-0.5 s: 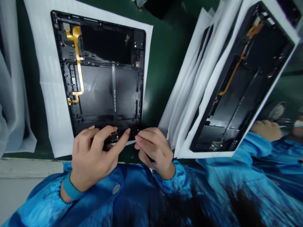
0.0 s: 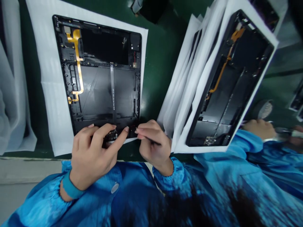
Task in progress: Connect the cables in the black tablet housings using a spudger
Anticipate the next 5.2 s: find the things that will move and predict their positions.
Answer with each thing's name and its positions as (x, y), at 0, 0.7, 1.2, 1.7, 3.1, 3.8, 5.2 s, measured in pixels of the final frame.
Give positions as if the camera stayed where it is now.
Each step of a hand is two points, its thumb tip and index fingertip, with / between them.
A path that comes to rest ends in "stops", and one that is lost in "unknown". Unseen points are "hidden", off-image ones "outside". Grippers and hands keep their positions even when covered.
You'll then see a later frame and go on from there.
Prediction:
black spudger: (149, 139) (149, 141) (152, 134) (151, 131) (152, 134) (152, 133) hidden
left hand: (112, 141)/(128, 128) (110, 140)/(127, 129) (109, 141)/(127, 129) (109, 141)/(128, 129) (121, 140)/(127, 128) (118, 139)/(127, 129) (65, 141)/(70, 132)
right hand: (141, 133)/(136, 135) (139, 135)/(135, 134) (139, 131)/(140, 129) (137, 128)/(136, 127) (142, 129)/(137, 131) (141, 129)/(136, 130) (87, 143)/(89, 139)

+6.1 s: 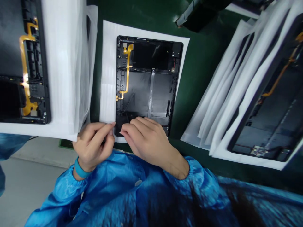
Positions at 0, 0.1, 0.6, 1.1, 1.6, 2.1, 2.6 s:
black spudger: hidden hidden hidden hidden (151, 126) (140, 135) (132, 142)
left hand: (108, 130)/(116, 123) (108, 130)/(116, 123) (111, 131)/(118, 125) (114, 133)/(120, 132) (114, 134)/(119, 132) stops
right hand: (123, 131)/(125, 132) (122, 131)/(125, 132) (125, 128)/(128, 134) (126, 130)/(127, 133) (138, 127)/(137, 116) (145, 136)/(133, 130) (125, 134)/(124, 135)

